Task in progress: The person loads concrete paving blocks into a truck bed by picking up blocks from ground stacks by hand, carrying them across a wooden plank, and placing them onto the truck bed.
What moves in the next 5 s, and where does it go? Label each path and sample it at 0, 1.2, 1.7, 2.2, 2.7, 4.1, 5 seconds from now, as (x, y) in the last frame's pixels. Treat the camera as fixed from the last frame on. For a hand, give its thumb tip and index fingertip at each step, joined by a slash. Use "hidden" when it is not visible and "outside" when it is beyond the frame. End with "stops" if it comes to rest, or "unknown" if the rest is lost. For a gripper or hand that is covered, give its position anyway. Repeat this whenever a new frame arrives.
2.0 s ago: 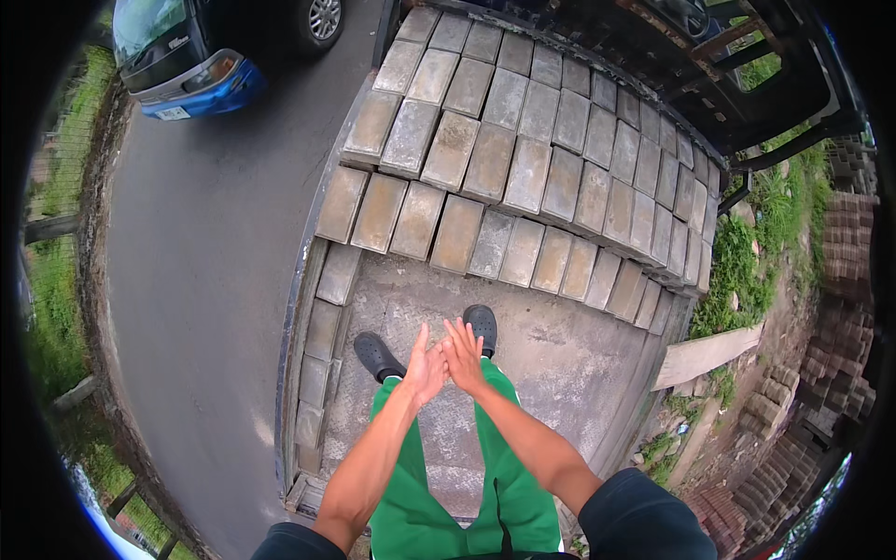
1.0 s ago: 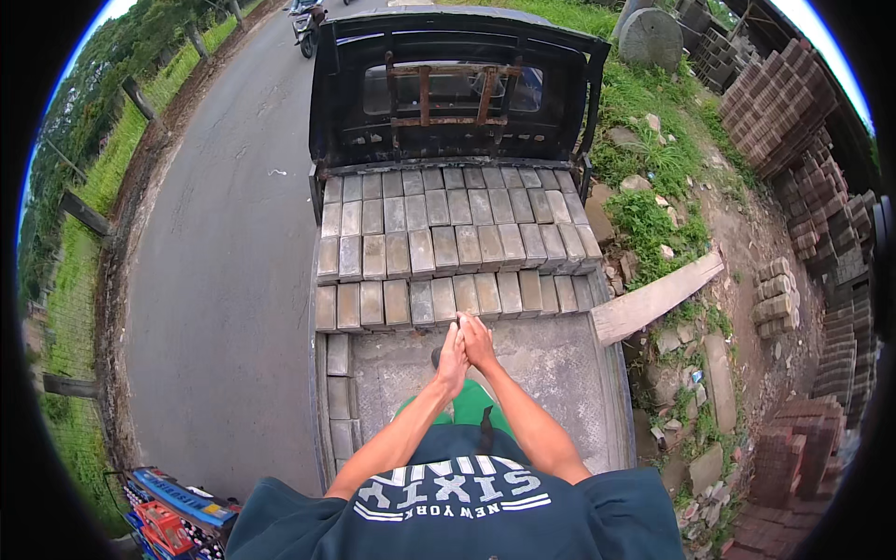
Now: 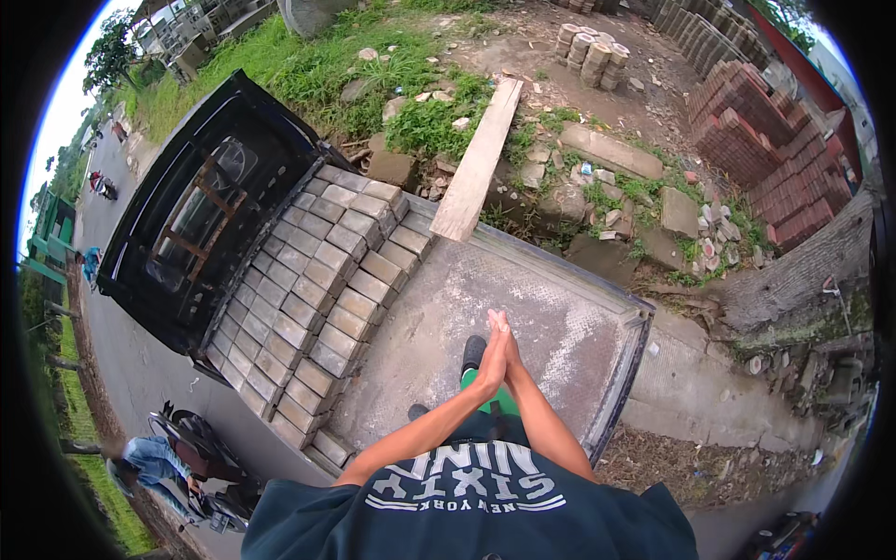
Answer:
left hand: (502, 326)/(498, 316) (555, 97)/(540, 87) (598, 59)/(601, 52) (577, 43)/(568, 40) (547, 19)/(548, 30) outside outside
right hand: (500, 317)/(490, 310) (566, 93)/(549, 107) (590, 61)/(569, 61) (572, 38)/(558, 41) (555, 17)/(549, 24) outside outside

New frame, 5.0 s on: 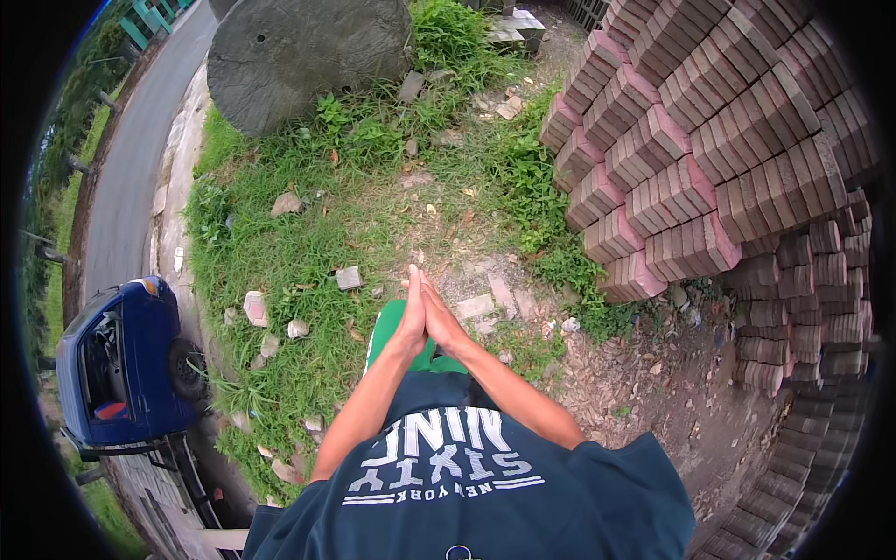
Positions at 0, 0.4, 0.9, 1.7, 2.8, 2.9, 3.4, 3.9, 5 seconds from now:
left hand: (411, 271)/(425, 276) (448, 147)/(449, 154) (481, 86)/(481, 79) (497, 1)/(494, 7) outside outside (633, 1)/(633, 2) (659, 13)/(659, 12) (706, 35)/(705, 40)
right hand: (420, 289)/(411, 277) (460, 152)/(449, 159) (484, 100)/(465, 102) (535, 25)/(533, 30) outside outside (641, 10)/(638, 9) (663, 19)/(660, 18) (706, 35)/(704, 39)

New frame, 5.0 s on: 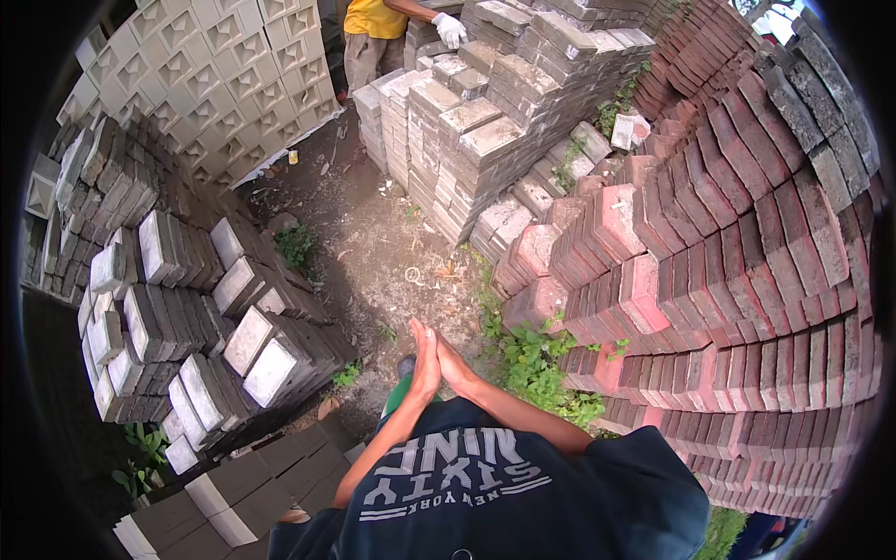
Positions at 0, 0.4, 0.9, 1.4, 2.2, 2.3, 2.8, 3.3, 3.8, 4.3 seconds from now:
left hand: (428, 332)/(418, 317) (385, 240)/(388, 240) (373, 143)/(380, 152) (380, 124)/(384, 135) (388, 105)/(389, 119) (392, 101)/(387, 112) (393, 96)/(395, 96) (466, 19)/(465, 31) (498, 9)/(495, 26) (496, 12)/(494, 26)
right hand: (434, 332)/(419, 324) (403, 236)/(394, 243) (385, 146)/(381, 158) (386, 124)/(382, 131) (412, 160)/(398, 162) (420, 160)/(408, 161) (439, 124)/(434, 128) (465, 124)/(462, 130) (483, 99)/(482, 103) (475, 91)/(474, 98)

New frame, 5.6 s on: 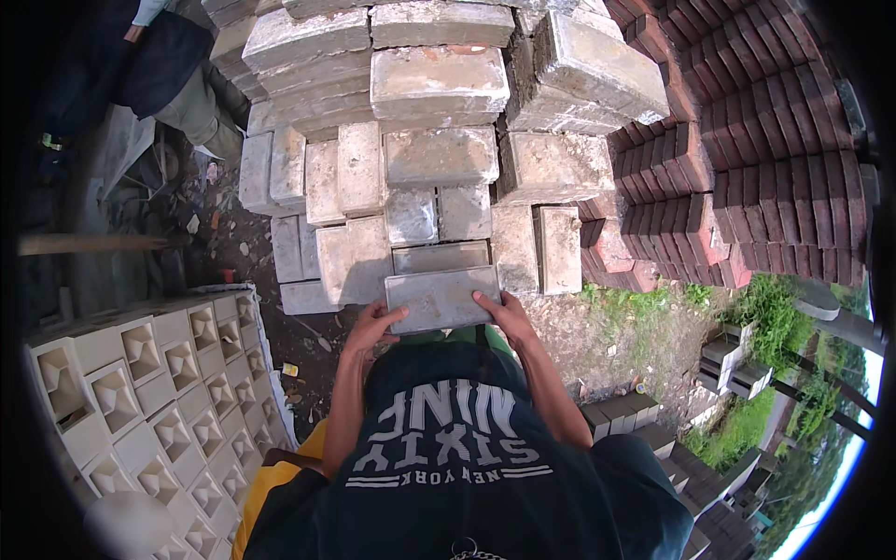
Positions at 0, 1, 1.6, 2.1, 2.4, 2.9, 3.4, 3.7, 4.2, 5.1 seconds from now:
gray concrete paving block: (442, 298) (442, 275) (445, 285) (445, 285) (445, 285) (445, 285) (445, 285) (445, 285) hidden hidden
tan-gray concrete paving block: (602, 67) (602, 67) (602, 67) (602, 64) (598, 79) (596, 168) (454, 311) (442, 283) (447, 269) (449, 267)
left hand: (405, 311)/(396, 307) (425, 279)/(407, 261) (393, 245)/(383, 241) (437, 170)/(414, 147) (464, 202)/(448, 182) (441, 163)/(446, 155) (417, 295)/(413, 289) (402, 282)/(399, 272) (412, 245)/(390, 242) (386, 236)/(426, 241)
right hand: (478, 294)/(487, 296) (464, 295)/(499, 258) (574, 219)/(564, 235) (655, 73)/(645, 96) (649, 93)/(636, 100) (624, 214)/(613, 202) (493, 324)/(509, 317) (483, 287)/(503, 278) (488, 245)/(496, 234) (509, 236)/(485, 237)

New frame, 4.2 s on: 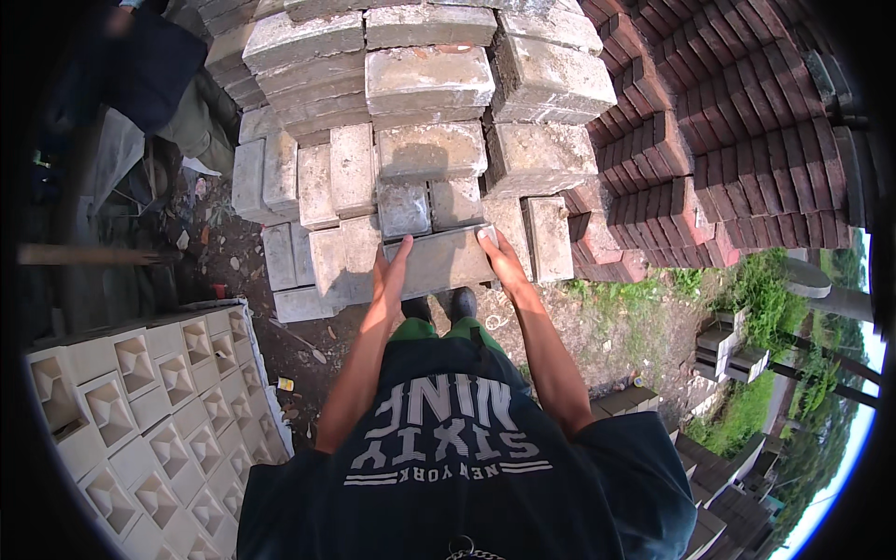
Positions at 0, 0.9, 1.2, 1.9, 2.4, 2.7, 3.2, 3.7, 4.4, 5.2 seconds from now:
tan-gray concrete paving block: (441, 260) (443, 258) (442, 279) (443, 276) (430, 295) (435, 304) (482, 375) (571, 425) (664, 402) (749, 343)
left hand: (406, 238)/(384, 240) (380, 231)/(418, 236) (388, 232)/(422, 247) (393, 231)/(417, 247) (376, 258)/(404, 270) (381, 270)/(407, 275) (455, 334)/(471, 345) (588, 387)/(582, 402) (687, 372)/(675, 386) (754, 314)/(747, 328)
right hand: (479, 234)/(485, 227) (498, 227)/(475, 231) (505, 260)/(485, 256) (510, 256)/(468, 260) (488, 259)/(457, 265) (486, 260)/(457, 269) (530, 356)/(507, 352) (601, 433)/(583, 420) (670, 425)/(662, 410) (756, 354)/(745, 346)

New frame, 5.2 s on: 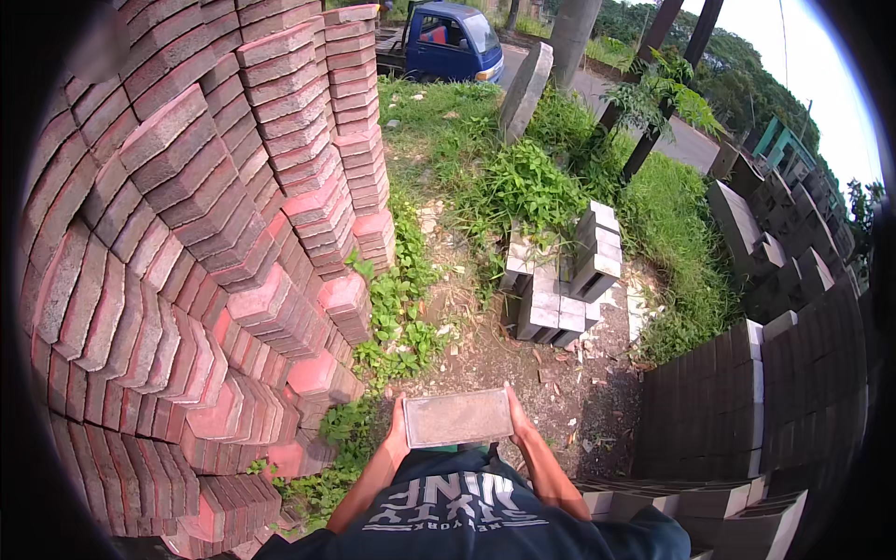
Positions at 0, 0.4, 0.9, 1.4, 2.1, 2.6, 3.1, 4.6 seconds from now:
tan-gray concrete paving block: (458, 417) (466, 282) (457, 181) (447, 115) (415, 97) (385, 79) (358, 67) (287, 69)
left hand: (400, 392)/(434, 400) (418, 260)/(447, 271) (420, 167)/(440, 177) (415, 109)/(433, 116) (387, 100)/(401, 101) (361, 81)/(371, 83) (338, 67)/(346, 70) (273, 73)/(279, 73)
right hand: (507, 384)/(482, 397) (506, 253)/(486, 271) (486, 161)/(471, 178) (469, 98)/(457, 113) (427, 79)/(423, 90) (394, 68)/(389, 77) (364, 61)/(361, 68) (294, 61)/(291, 68)

